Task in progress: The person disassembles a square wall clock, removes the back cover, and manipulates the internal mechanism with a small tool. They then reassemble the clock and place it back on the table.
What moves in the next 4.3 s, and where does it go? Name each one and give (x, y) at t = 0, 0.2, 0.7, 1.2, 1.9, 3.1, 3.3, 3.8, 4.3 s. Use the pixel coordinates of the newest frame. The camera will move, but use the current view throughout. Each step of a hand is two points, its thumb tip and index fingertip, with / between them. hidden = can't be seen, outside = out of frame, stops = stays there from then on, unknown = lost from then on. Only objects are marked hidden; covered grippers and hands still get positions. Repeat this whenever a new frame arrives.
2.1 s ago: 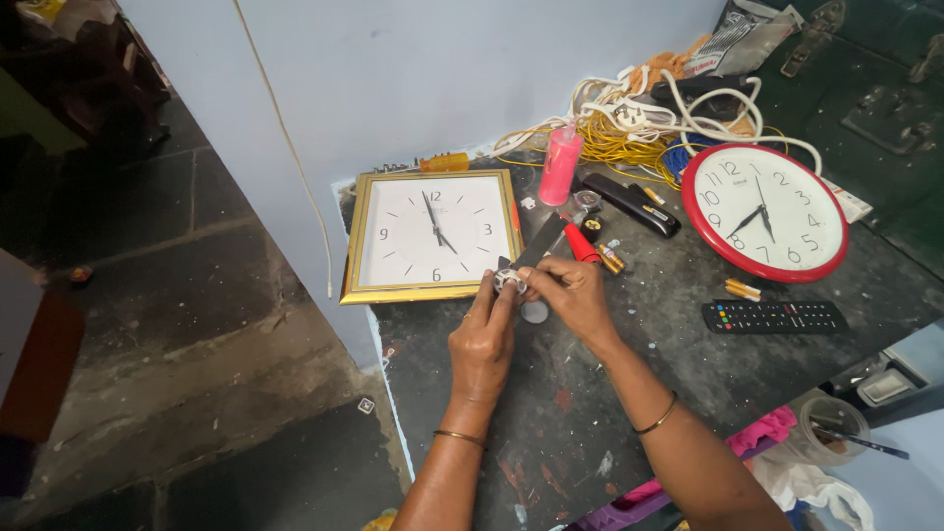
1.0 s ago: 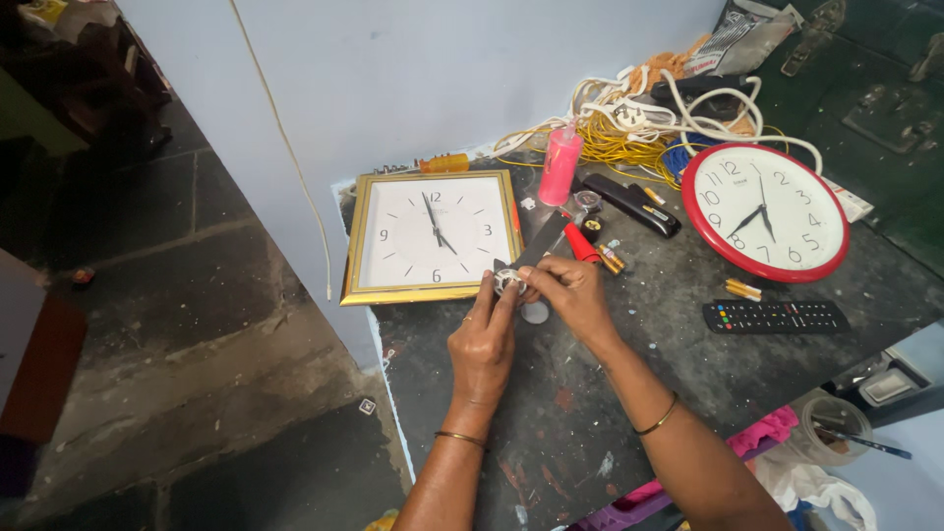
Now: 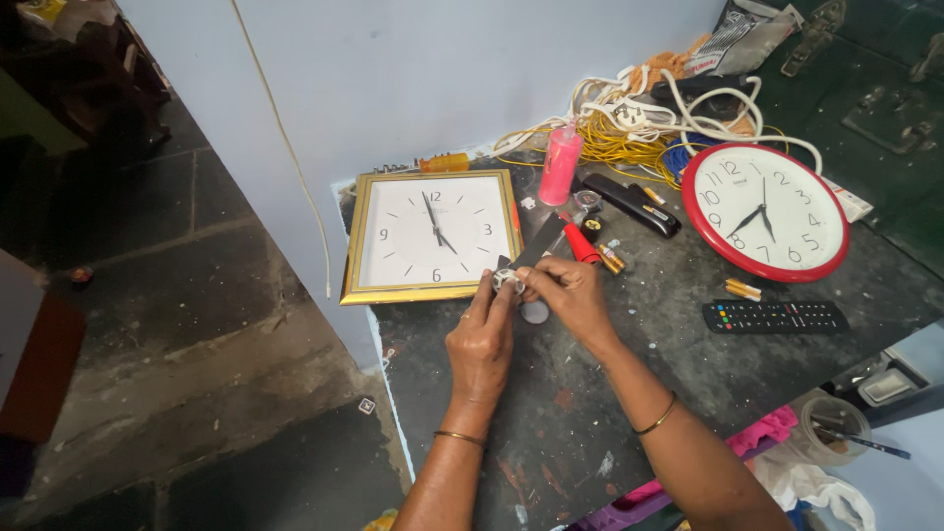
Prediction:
wristwatch with black strap: (507, 280) (507, 280) (509, 282) (510, 288) (510, 287) (528, 273) (554, 256) (613, 230) (571, 262)
left hand: (507, 303)/(506, 280) (506, 303)/(507, 279) (508, 304)/(505, 281) (505, 303)/(500, 282) (510, 299)/(490, 293) (521, 299)/(491, 263) (529, 309)/(502, 267) (506, 296)/(493, 272) (502, 296)/(497, 280)
right hand: (525, 273)/(526, 287) (525, 273)/(526, 287) (524, 274)/(523, 284) (519, 279)/(523, 292) (524, 273)/(523, 287) (546, 259)/(543, 272) (574, 243)/(566, 249) (628, 211)/(620, 215) (567, 245)/(573, 244)

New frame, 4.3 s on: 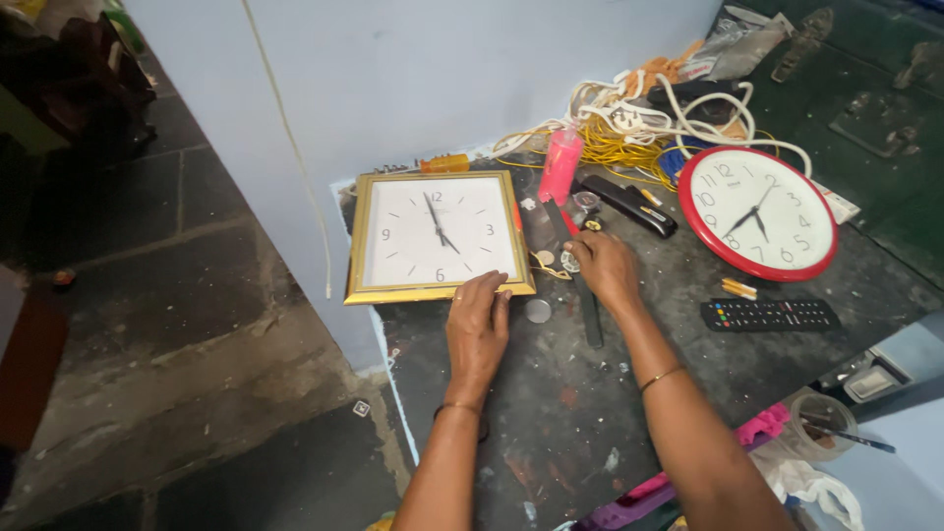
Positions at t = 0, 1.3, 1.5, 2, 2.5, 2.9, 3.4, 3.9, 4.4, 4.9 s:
wristwatch with black strap: (571, 261) (556, 241) stops
round metal watch back cover: (538, 311) (538, 311) (538, 311) (538, 311) (538, 311) (538, 311) (539, 312) (546, 304) (560, 246) (566, 259)
left hand: (505, 293)/(501, 277) (493, 290)/(491, 276) (490, 290)/(488, 277) (489, 292)/(488, 282) (489, 292)/(488, 283) (485, 291)/(484, 281) (479, 291)/(478, 281) (477, 291)/(475, 280) stops
right hand: (567, 244)/(572, 244) (569, 248)/(566, 237) (570, 250)/(571, 241) (563, 248)/(560, 238) (556, 259)/(556, 259) (558, 259)/(557, 248) (539, 330)/(545, 295) (546, 302)/(551, 291) (568, 241)/(570, 234) (574, 234)/(575, 226)

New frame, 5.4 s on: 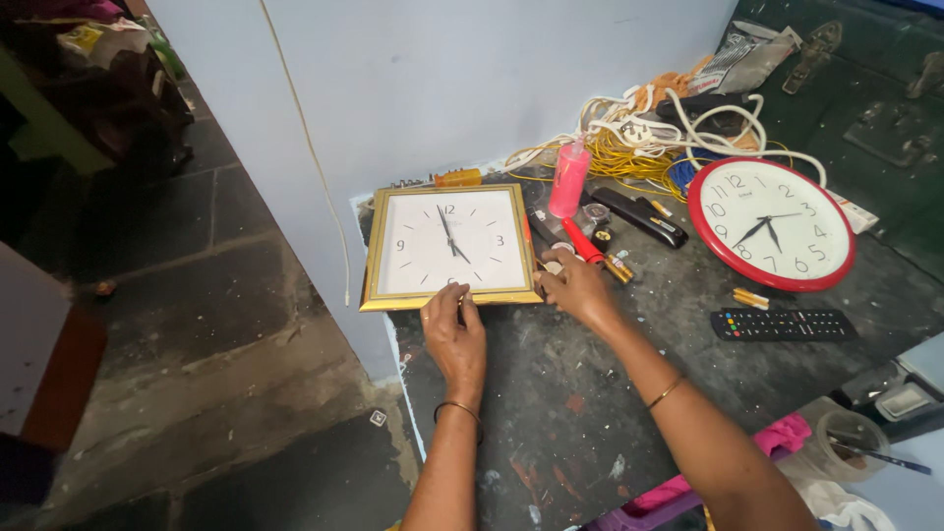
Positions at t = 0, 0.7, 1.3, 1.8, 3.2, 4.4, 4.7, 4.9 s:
square gold-framed wall clock: (448, 243) (449, 243) (449, 244) (467, 231) (501, 236) (526, 250) (516, 245) (523, 213)
left hand: (467, 297)/(464, 288) (418, 301)/(358, 307) (412, 299)/(356, 307) (393, 299)/(357, 302) (425, 285)/(416, 272) (438, 284)/(428, 267) (429, 287)/(398, 264) (440, 286)/(386, 263)
right hand: (537, 277)/(544, 259) (512, 286)/(534, 253) (511, 287)/(521, 251) (547, 256)/(550, 224) (602, 249)/(593, 210) (597, 253)/(588, 226) (593, 249)/(584, 224) (593, 236)/(592, 211)

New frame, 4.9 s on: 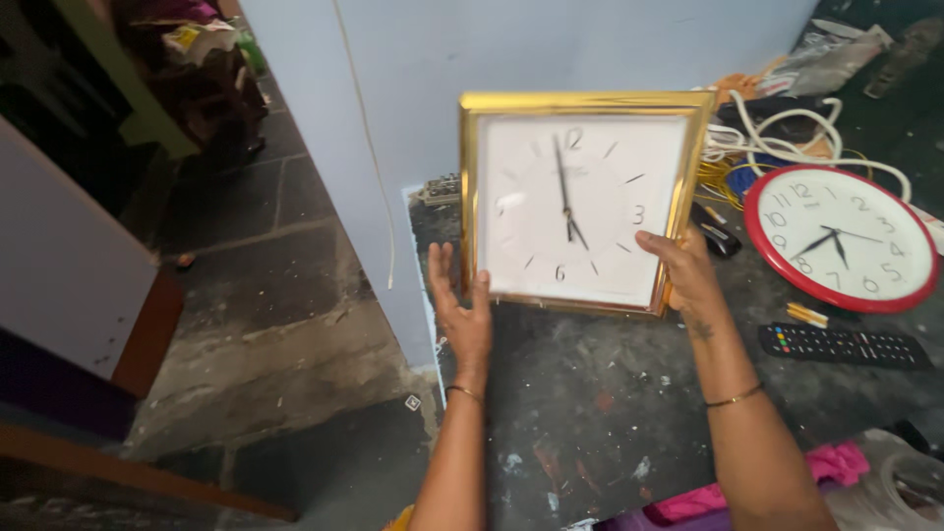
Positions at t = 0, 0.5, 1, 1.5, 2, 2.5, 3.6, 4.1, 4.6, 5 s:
square gold-framed wall clock: (571, 208) (540, 204) (507, 211) (484, 208) (449, 236) (476, 215) (566, 250) (548, 245) stops
left hand: (483, 274)/(434, 247) (560, 295)/(507, 240) (587, 310)/(515, 248) (523, 279)/(504, 262) (446, 277)/(446, 275) (438, 276)/(456, 281) (513, 276)/(469, 248) (535, 279)/(442, 249) stops
right hand: (641, 237)/(642, 213) (575, 260)/(598, 229) (536, 294)/(562, 255) (516, 323)/(531, 272) (507, 314)/(529, 258) (592, 245)/(607, 218) (672, 216)/(652, 225) (663, 223)/(640, 224) (648, 222)/(634, 222) (646, 224)/(660, 214)

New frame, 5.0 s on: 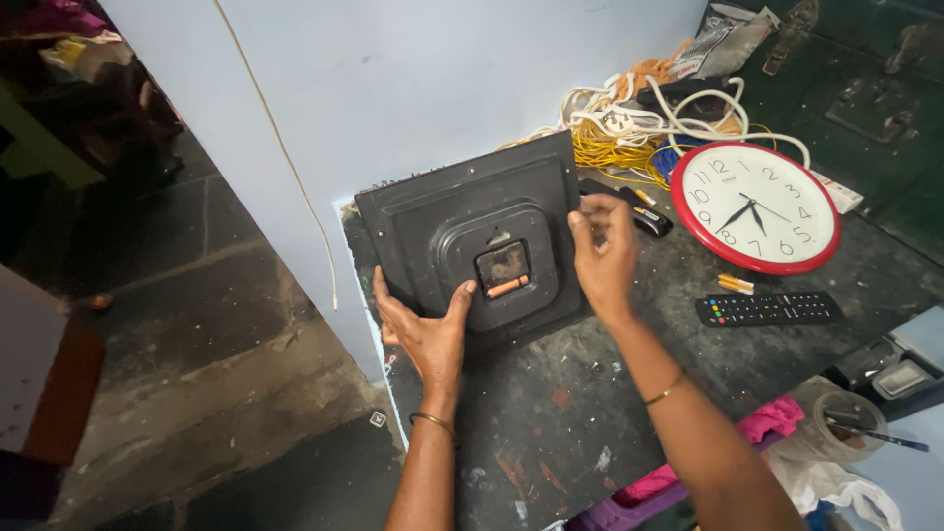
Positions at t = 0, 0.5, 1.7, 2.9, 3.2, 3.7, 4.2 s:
right hand: (576, 215)/(588, 205) (538, 246)/(543, 251) (540, 274)/(527, 273) (494, 295)/(514, 261) (494, 294)/(516, 260) (494, 292)/(515, 256) (503, 275)/(536, 245)

